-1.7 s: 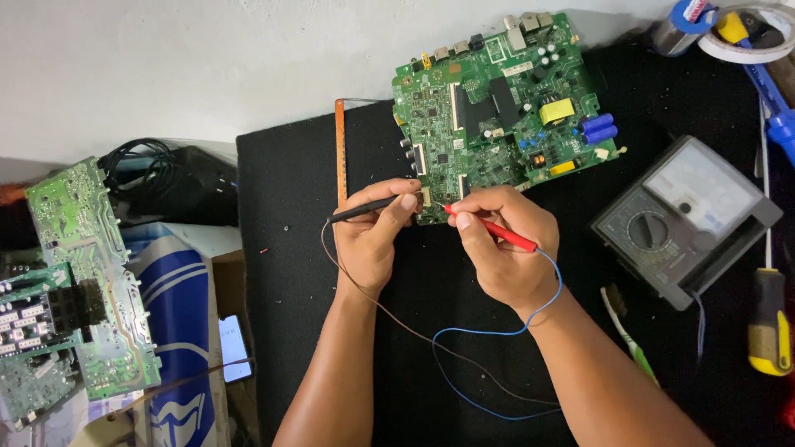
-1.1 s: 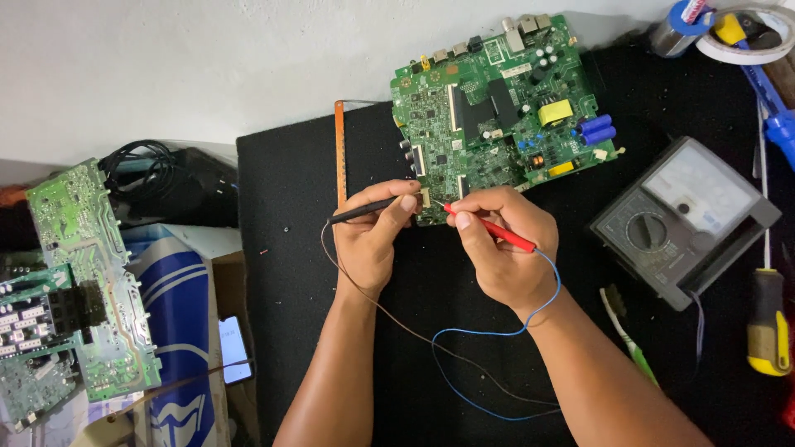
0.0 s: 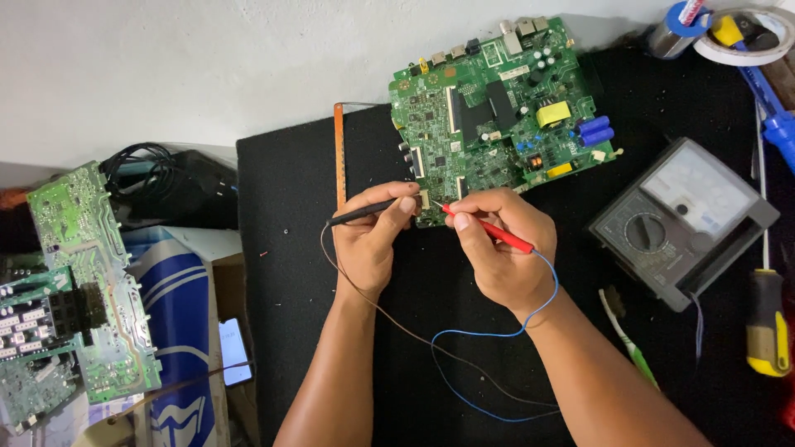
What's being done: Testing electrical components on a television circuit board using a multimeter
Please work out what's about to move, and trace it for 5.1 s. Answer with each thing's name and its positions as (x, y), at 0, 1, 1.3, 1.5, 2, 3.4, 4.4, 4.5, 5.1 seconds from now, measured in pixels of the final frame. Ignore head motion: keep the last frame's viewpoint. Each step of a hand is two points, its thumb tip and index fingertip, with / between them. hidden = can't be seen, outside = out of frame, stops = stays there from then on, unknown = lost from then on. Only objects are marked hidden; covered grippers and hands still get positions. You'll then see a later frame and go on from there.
right hand: (463, 209)/(458, 209) (462, 210)/(456, 206) (459, 210)/(455, 203) (460, 209)/(455, 204) (462, 209)/(456, 203) (459, 208)/(453, 202) (467, 209)/(460, 200) (470, 208)/(463, 197) (470, 206)/(469, 188)

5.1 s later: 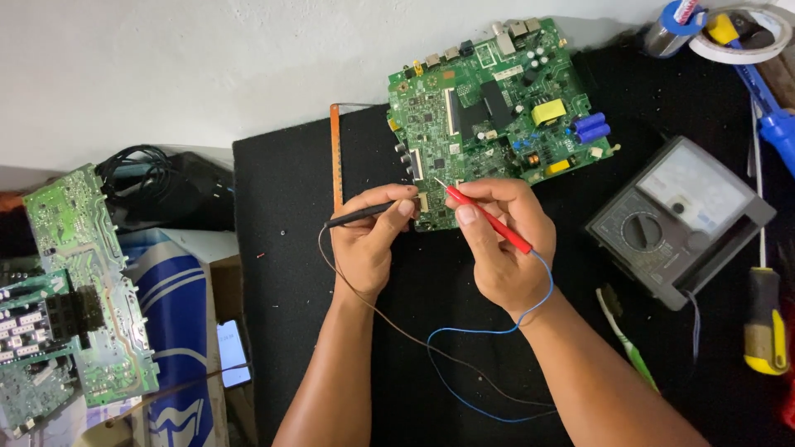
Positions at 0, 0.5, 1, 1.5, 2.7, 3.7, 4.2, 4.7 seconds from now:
black multimeter probe: (365, 212) (364, 211) (364, 211) (363, 206) (380, 216) stops
red multimeter probe: (488, 219) (490, 219) (487, 215) (506, 203) (524, 200) (526, 202) (511, 221) (526, 208)
narrow green circuit board: (431, 149) (428, 146) (425, 144) (446, 133) (480, 121) (480, 122) (481, 118) (471, 116)
left hand: (412, 204)/(410, 191) (410, 203)/(409, 190) (407, 201)/(408, 188) (391, 193)/(404, 176) (422, 211)/(414, 197) (429, 214)/(418, 201) stops
right hand: (465, 206)/(464, 188) (466, 205)/(461, 193) (452, 204)/(466, 184) (462, 193)/(488, 170) (483, 185)/(518, 164) (481, 188)/(520, 164) (469, 202)/(505, 179) (478, 198)/(521, 171)

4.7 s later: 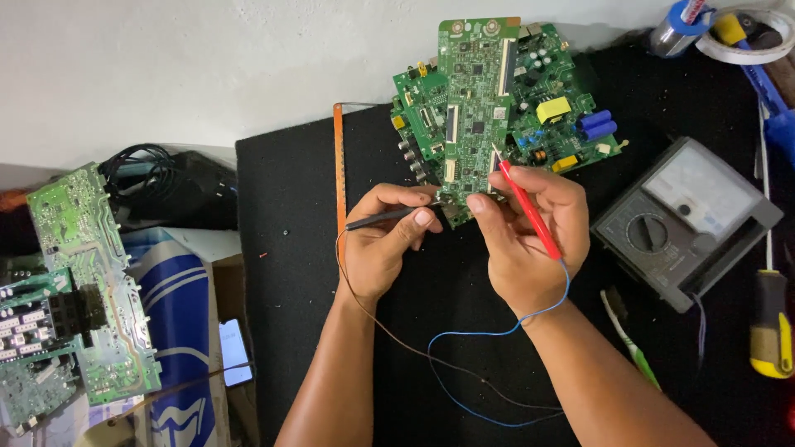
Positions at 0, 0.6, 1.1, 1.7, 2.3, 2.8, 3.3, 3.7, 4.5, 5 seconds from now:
red multimeter probe: (529, 209) (518, 209) (519, 217) (517, 215) (518, 219) stops
narrow green circuit board: (475, 117) (460, 123) (464, 127) (452, 133) (459, 134) (455, 135) (446, 136) (441, 137) (448, 143) (448, 144)
left hand: (428, 214)/(423, 203) (427, 215)/(422, 205) (424, 212)/(419, 202) (433, 220)/(428, 184) (433, 221)/(431, 187) stops
right hand: (481, 199)/(525, 172) (474, 201)/(514, 174) (497, 199)/(499, 186) (500, 201)/(502, 183) (498, 201)/(501, 188) (493, 199)/(493, 186) (486, 201)/(483, 188) (494, 202)/(483, 188) (494, 204)/(492, 188) (490, 204)/(490, 191)

